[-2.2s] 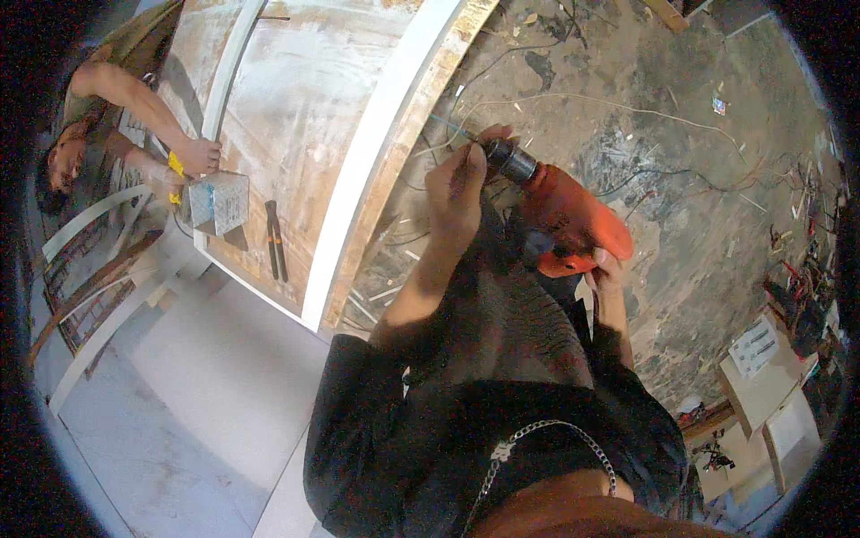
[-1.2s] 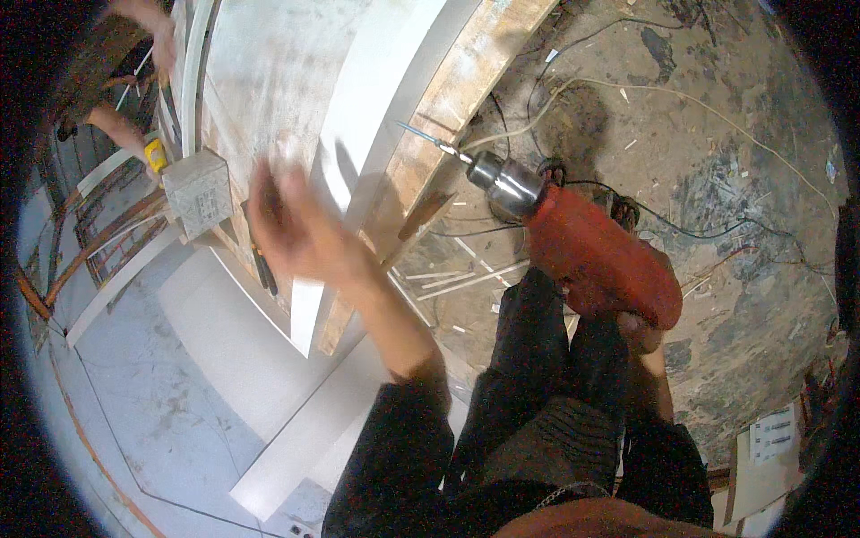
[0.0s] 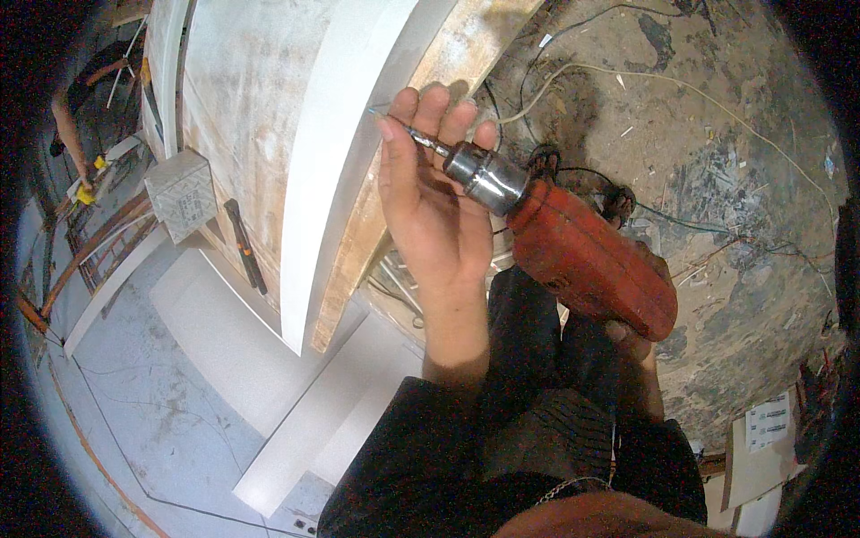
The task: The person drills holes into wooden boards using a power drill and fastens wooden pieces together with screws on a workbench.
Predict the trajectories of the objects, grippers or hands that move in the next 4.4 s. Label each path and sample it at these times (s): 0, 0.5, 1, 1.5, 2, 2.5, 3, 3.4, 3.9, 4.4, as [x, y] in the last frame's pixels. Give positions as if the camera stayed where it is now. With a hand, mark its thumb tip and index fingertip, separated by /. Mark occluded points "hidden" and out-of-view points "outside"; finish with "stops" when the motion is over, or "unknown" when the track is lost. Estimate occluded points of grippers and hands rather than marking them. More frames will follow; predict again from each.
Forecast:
orange power drill: [578, 250] [578, 253] [577, 253] [590, 258] [607, 253] [573, 262] [566, 254] [568, 252] [565, 254] [582, 266]
bluish metal screw: [386, 120] [387, 118] [389, 115] [399, 118] [431, 107] [408, 133] [399, 115] [397, 114] [381, 116] [415, 122]
left hand: [371, 131]/[407, 96] [375, 129]/[414, 94] [379, 123]/[417, 93] [388, 121]/[432, 94] [406, 119]/[462, 93] [388, 144]/[427, 116] [382, 124]/[425, 97] [383, 120]/[427, 94] [379, 121]/[424, 102] [386, 126]/[406, 104]
right hand: [607, 342]/[618, 274] [611, 350]/[624, 274] [608, 337]/[629, 268] [628, 328]/[654, 257] [595, 320]/[629, 245] [590, 330]/[619, 261] [591, 329]/[615, 260] [583, 320]/[612, 255] [583, 320]/[612, 267] [582, 326]/[613, 256]

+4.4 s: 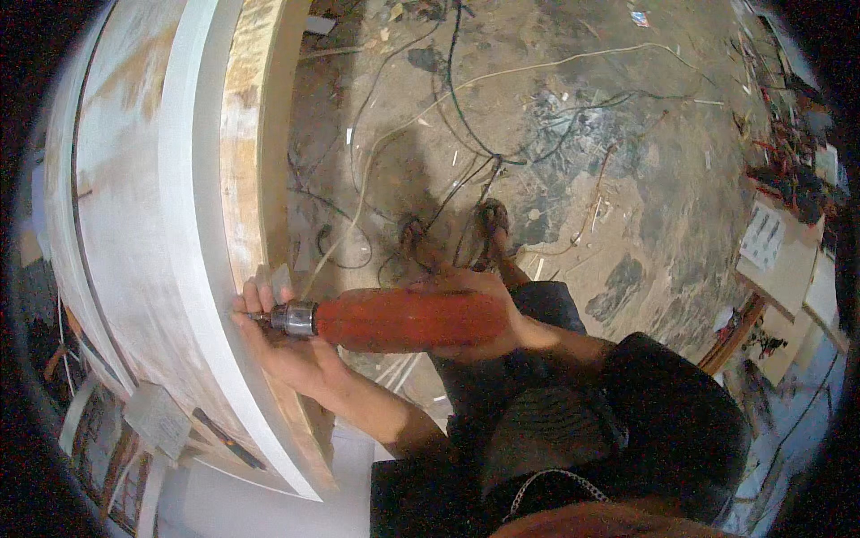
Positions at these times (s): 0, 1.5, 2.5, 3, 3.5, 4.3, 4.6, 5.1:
orange power drill: [400, 320] [418, 294] [436, 304] [435, 303] [436, 303] [432, 305] [430, 303] [427, 300]
bluish metal screw: [238, 312] [239, 300] [244, 306] [242, 304] [242, 302] [238, 304] [237, 302] [266, 295]
right hand: [438, 357]/[418, 295] [453, 333]/[446, 270] [471, 324]/[465, 267] [468, 319]/[466, 263] [469, 321]/[466, 267] [468, 324]/[466, 271] [466, 325]/[463, 273] [469, 333]/[463, 283]

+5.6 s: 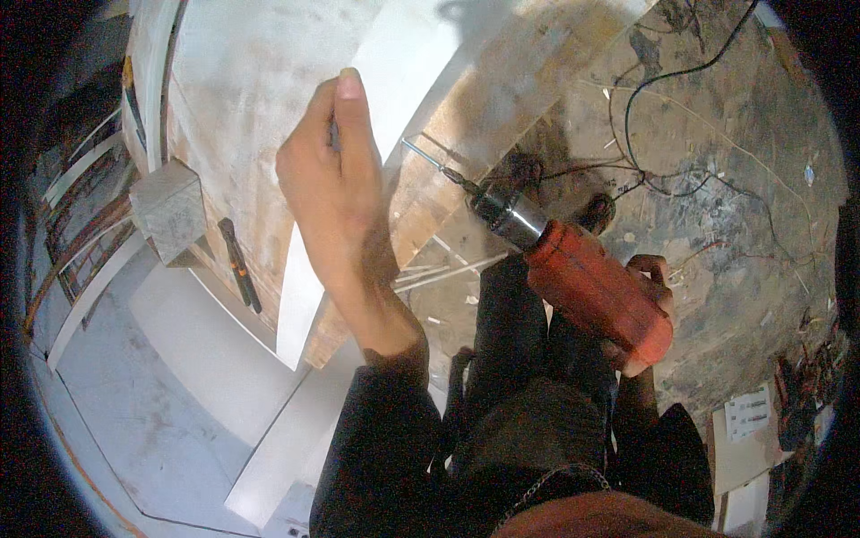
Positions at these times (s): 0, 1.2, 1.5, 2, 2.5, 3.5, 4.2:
orange power drill: [586, 282] [578, 285] [574, 283] [574, 279] [568, 271] [554, 263] [550, 258]
left hand: [357, 78]/[356, 103] [351, 79]/[354, 127] [352, 78]/[354, 125] [355, 76]/[362, 121] [353, 80]/[363, 123] [349, 86]/[353, 120] [351, 82]/[359, 116]
right hand: [592, 333]/[616, 289] [617, 281]/[613, 276] [620, 273]/[612, 268] [609, 262]/[611, 252] [598, 263]/[608, 234] [609, 246]/[609, 248] [594, 251]/[611, 244]

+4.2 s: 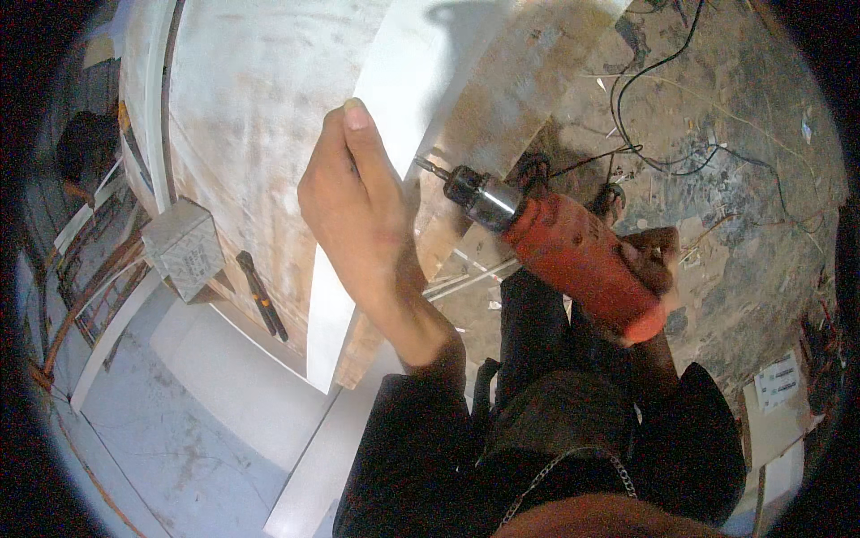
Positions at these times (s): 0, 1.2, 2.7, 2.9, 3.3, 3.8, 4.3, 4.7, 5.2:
orange power drill: [570, 256] [756, 286] [718, 247] [728, 249] [775, 223] hidden hidden hidden hidden
cardboard box of screws: [183, 247] [183, 247] outside outside hidden hidden hidden hidden hidden
black air hose: [645, 70] [645, 70] [645, 70] [645, 70] [645, 70] hidden hidden hidden [471, 126]
left hand: [356, 106]/[367, 138] [241, 175]/[227, 190] outside outside unknown
right hand: [612, 243]/[628, 234] [743, 282]/[761, 267] [710, 281]/[724, 273] [719, 268]/[729, 261] [771, 228]/[777, 221] unknown

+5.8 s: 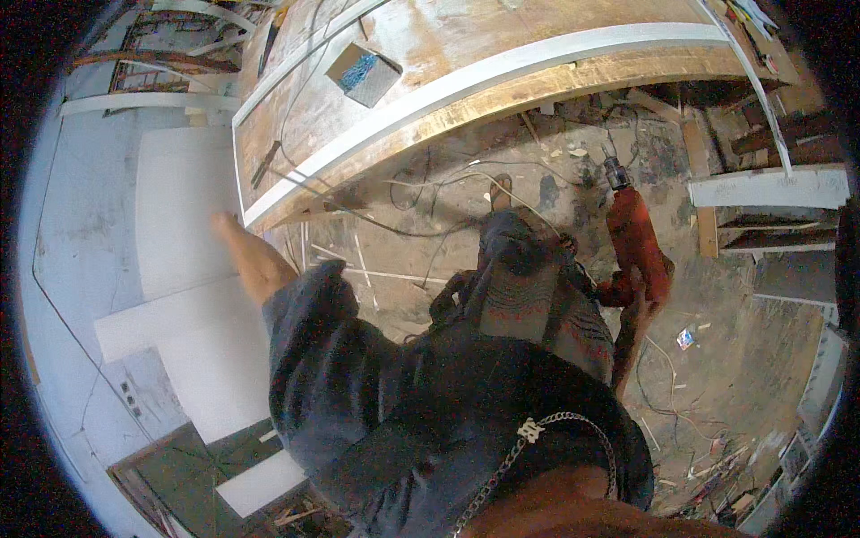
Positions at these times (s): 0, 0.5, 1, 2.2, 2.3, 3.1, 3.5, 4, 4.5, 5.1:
orange power drill: [634, 239] [616, 252] [608, 248] [603, 231] [600, 223] [542, 150] [490, 117] [458, 90] [482, 73] [496, 71]
bluish metal screw: hidden [516, 121] [541, 115] [535, 104] [536, 108] [471, 78] hidden hidden hidden hidden
left hand: [223, 189]/[222, 189] [508, 109]/[517, 116] [536, 113]/[541, 106] [535, 108]/[556, 122] [534, 111]/[554, 123] [476, 80]/[487, 84] [445, 88]/[459, 94] [442, 91]/[448, 90] [448, 70]/[457, 68] [426, 75]/[437, 74]
right hand: [630, 265]/[644, 265] [610, 295]/[636, 279] [601, 295]/[641, 257] [596, 275]/[629, 245] [589, 268]/[625, 239] [549, 184]/[568, 165] [508, 146]/[520, 116] [459, 105]/[485, 86] [490, 63]/[509, 69] [500, 57]/[513, 63]

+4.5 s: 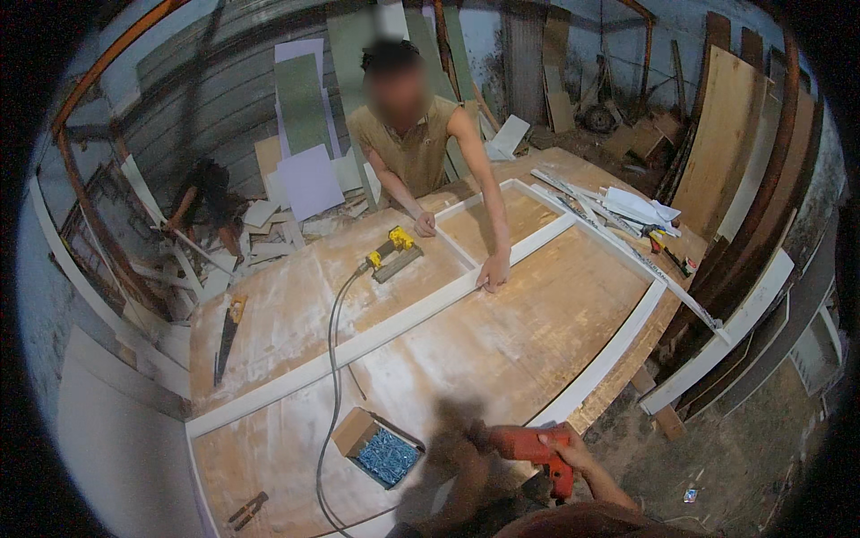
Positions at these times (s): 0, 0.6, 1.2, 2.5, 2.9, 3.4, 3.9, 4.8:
orange power drill: [529, 445] [523, 429] [517, 434] [641, 473] [626, 388] [548, 363] [529, 365] [516, 335]
bluish metal screw: hidden hidden hidden [587, 452] hidden hidden hidden [495, 295]
left hand: [467, 431]/[476, 428] [440, 436]/[451, 433] [456, 421]/[466, 419] [568, 448]/[571, 437] [551, 322]/[558, 325] [491, 322]/[493, 328] [489, 320]/[490, 325] [476, 299]/[486, 303]
right hand: [543, 439]/[548, 432] [528, 417]/[533, 414] [538, 424]/[532, 427] [661, 476]/[651, 464] [643, 393]/[622, 392] [554, 373]/[544, 371] [535, 376]/[526, 380] [526, 344]/[523, 346]

